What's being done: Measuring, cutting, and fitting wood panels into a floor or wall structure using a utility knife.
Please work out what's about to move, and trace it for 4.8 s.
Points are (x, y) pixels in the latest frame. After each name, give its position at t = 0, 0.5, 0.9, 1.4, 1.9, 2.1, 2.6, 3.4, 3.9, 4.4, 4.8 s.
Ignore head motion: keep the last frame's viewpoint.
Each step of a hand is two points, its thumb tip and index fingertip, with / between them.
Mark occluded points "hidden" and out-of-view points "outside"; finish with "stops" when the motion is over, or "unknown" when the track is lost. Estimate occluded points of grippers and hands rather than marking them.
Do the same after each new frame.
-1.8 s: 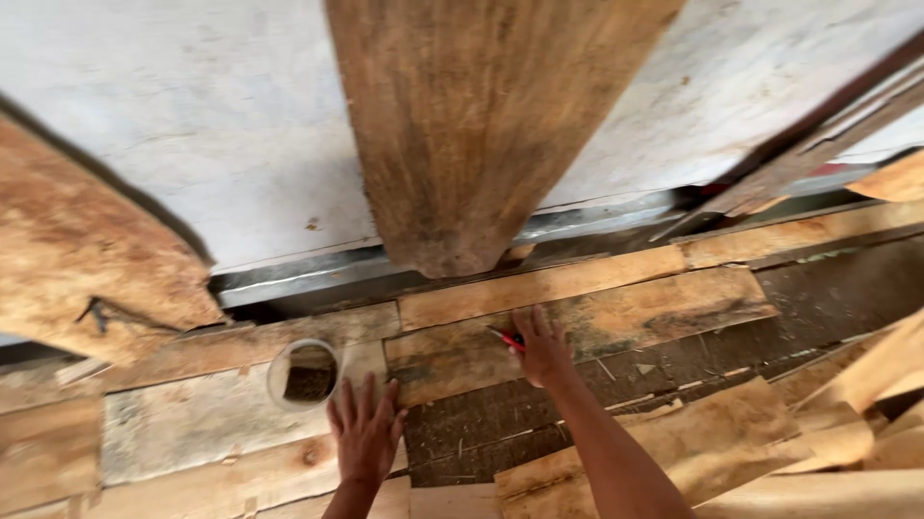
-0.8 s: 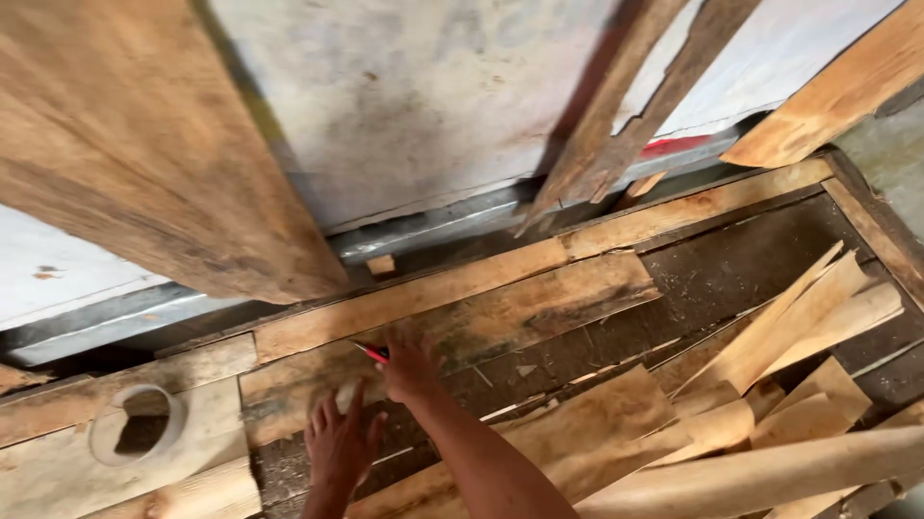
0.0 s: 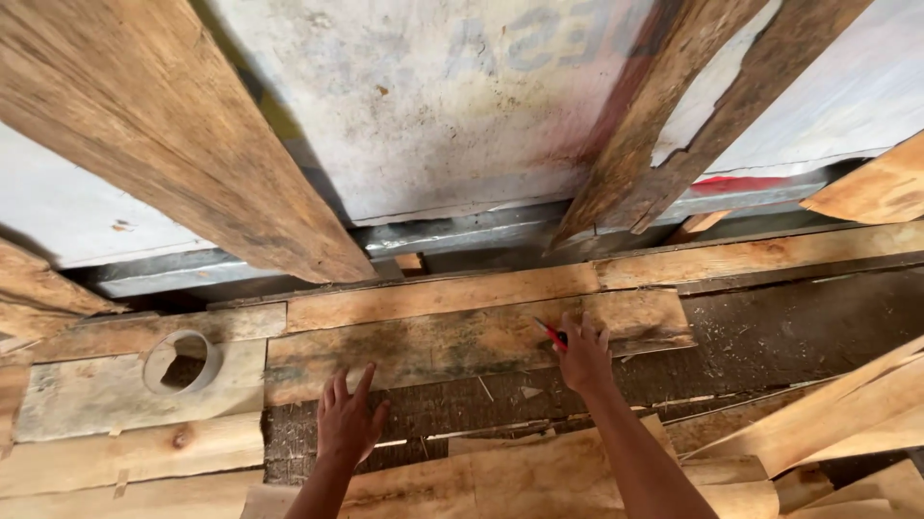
red utility knife: (554, 336) (557, 340) (552, 335) (588, 320) (644, 313) (653, 309) (661, 315) (757, 289) (751, 286) (745, 281) (699, 273)
long narrow veneer strip with reddish knot: (765, 255) (765, 255) (765, 255) (765, 255) (765, 255) (765, 255) (765, 255) (779, 261) (782, 260) (788, 252) (784, 247)
left hand: (385, 402)/(368, 363) (450, 373)/(420, 338) (533, 381)/(517, 345) (550, 362)/(524, 335) (571, 346)/(539, 338) (635, 327)/(612, 298) (632, 298)/(605, 275) (637, 303)/(617, 279) (633, 303)/(623, 290) (636, 305)/(626, 286) (649, 306)/(630, 279)
right hand: (557, 344)/(565, 313) (562, 351)/(570, 319) (559, 347)/(565, 315) (584, 326)/(590, 306) (649, 319)/(661, 290) (656, 318)/(666, 291) (662, 318)/(670, 292) (733, 287)/(733, 286) (722, 285)/(727, 288) (727, 281)/(729, 288) (696, 280)/(700, 275)

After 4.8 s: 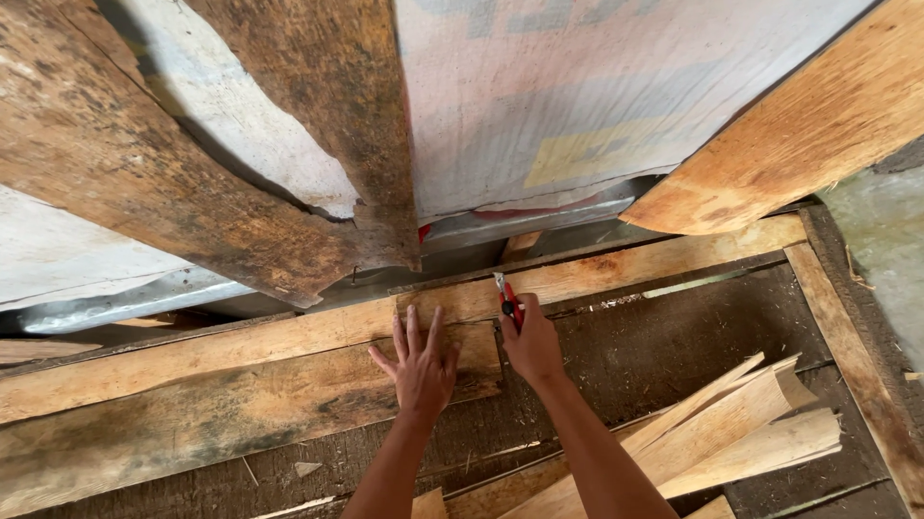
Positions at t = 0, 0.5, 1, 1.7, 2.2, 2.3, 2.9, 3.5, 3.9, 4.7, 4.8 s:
red utility knife: (510, 303) (484, 309) (484, 307) (488, 305) (488, 312) (488, 313) (492, 330) (499, 347) (489, 312) (483, 312) (486, 326)
right hand: (503, 313)/(514, 302) (486, 326)/(490, 287) (487, 325)/(488, 285) (490, 328)/(492, 284) (490, 333)/(490, 288) (489, 332)/(489, 287) (493, 351)/(495, 307) (499, 359)/(500, 317) (490, 325)/(491, 290) (494, 336)/(488, 295) (495, 347)/(490, 302)

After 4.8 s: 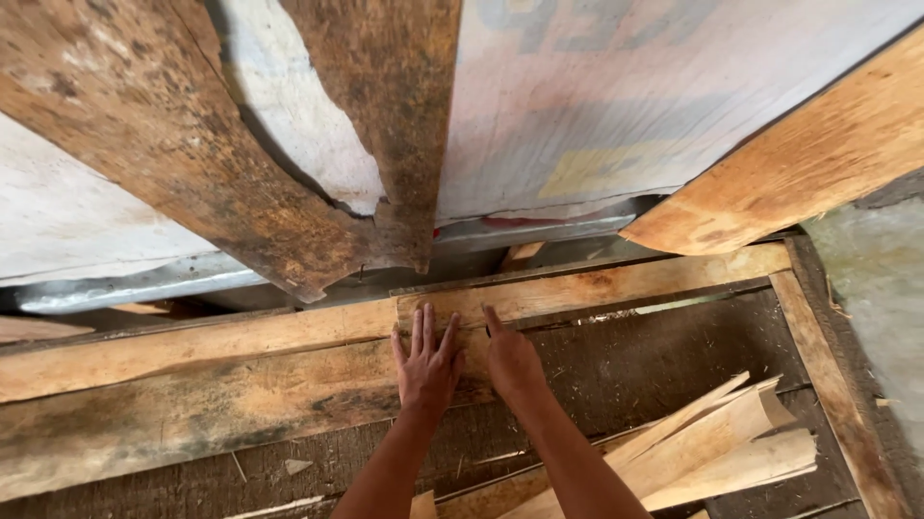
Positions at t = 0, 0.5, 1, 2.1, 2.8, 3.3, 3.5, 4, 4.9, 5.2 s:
red utility knife: (488, 326) (499, 333) (490, 309) (492, 336) (491, 309) (489, 309) (487, 309) (490, 343) (502, 281) (504, 284)
left hand: (462, 350)/(456, 310) (463, 348)/(457, 310) (466, 347)/(458, 310) (464, 350)/(457, 311) (465, 349)/(459, 311) (466, 349)/(459, 309) (465, 350)/(459, 311) (464, 354)/(457, 312) (469, 350)/(458, 312) (451, 321)/(405, 293)
right hand: (495, 347)/(493, 302) (502, 352)/(506, 312) (491, 328)/(495, 290) (501, 357)/(497, 311) (493, 328)/(495, 289) (491, 324)/(495, 287) (498, 330)/(497, 287) (498, 365)/(498, 318) (494, 295)/(511, 297) (496, 299)/(513, 301)

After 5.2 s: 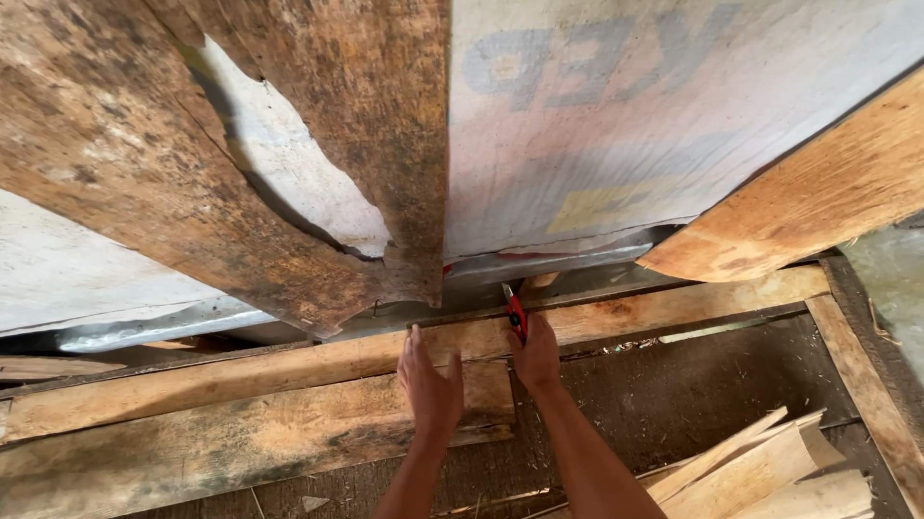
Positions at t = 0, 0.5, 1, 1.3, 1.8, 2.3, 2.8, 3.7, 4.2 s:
red utility knife: (515, 314) (519, 315) (518, 321) (520, 317) (520, 318) (523, 316) (521, 312) (511, 343) (507, 343)
small rectangular veneer offcut: (462, 340) (463, 341) (483, 340) (465, 346) (460, 348) (422, 320) hidden hidden hidden
left hand: (461, 352)/(416, 326) (433, 345)/(405, 326) (477, 330)/(455, 315) (440, 347)/(450, 360) (428, 355)/(437, 364) (395, 330)/(396, 321) (492, 375)/(481, 336) (490, 387)/(505, 346) (499, 389)/(506, 348)
right hand: (507, 329)/(525, 332) (509, 335)/(525, 334) (512, 336)/(525, 334) (510, 336)/(525, 334) (508, 335)/(527, 334) (511, 334)/(529, 334) (512, 324)/(528, 325) (515, 362)/(517, 325) (510, 361)/(514, 322)

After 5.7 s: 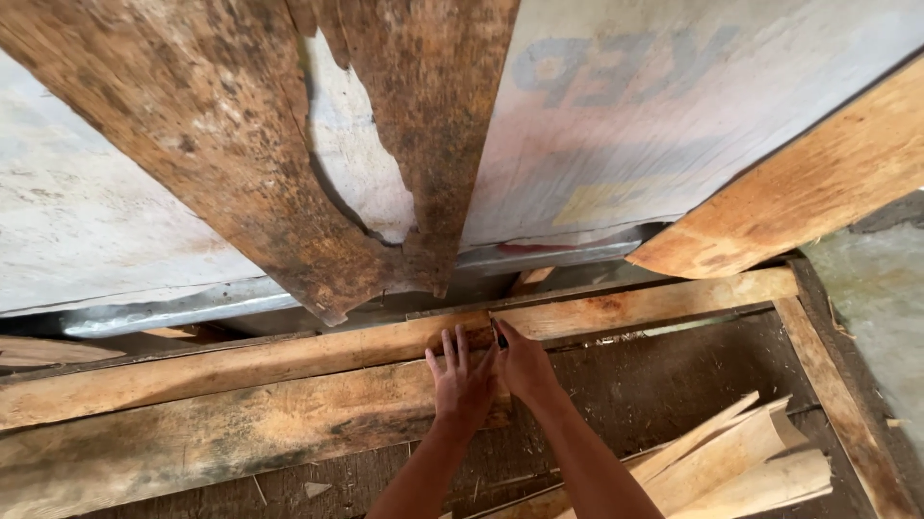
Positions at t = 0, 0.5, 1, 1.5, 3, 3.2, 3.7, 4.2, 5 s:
red utility knife: (500, 336) (513, 336) (512, 354) (500, 352) (500, 356) (499, 356) (504, 386) (495, 351) (526, 367)
left hand: (496, 382)/(495, 344) (497, 383)/(492, 342) (489, 354)/(496, 312) (482, 349)/(495, 316) (477, 348)/(495, 316) (479, 349)/(495, 315) (481, 349)/(495, 313) (477, 346)/(492, 313) (482, 348)/(496, 303)
right hand: (503, 352)/(504, 319) (516, 354)/(518, 319) (516, 365)/(514, 329) (506, 371)/(503, 333) (507, 374)/(506, 334) (505, 373)/(504, 333) (509, 403)/(510, 362) (502, 372)/(503, 334) (527, 385)/(538, 350)

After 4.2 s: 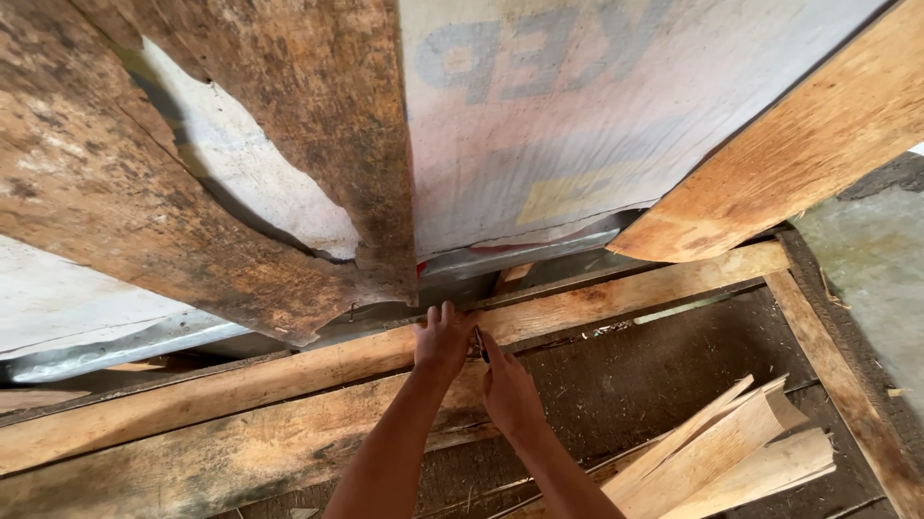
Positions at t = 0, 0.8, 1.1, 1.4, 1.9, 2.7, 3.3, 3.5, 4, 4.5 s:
red utility knife: (482, 349) (515, 363) (527, 338) (522, 323) (521, 328) (510, 392) (520, 411) stops
left hand: (465, 346)/(477, 311) (470, 347)/(479, 300) (477, 347)/(474, 308) (481, 337)/(471, 312) (472, 323)/(472, 316) (453, 345)/(456, 341) (492, 355)/(491, 332) (496, 355)/(496, 331) stops
right hand: (490, 371)/(488, 331) (516, 382)/(525, 345) (526, 351)/(532, 348) (524, 340)/(527, 331) (525, 340)/(527, 334) (516, 404)/(519, 398) (560, 333)/(594, 313) (562, 330)/(592, 309) (565, 327)/(589, 306) (585, 311)/(597, 314)

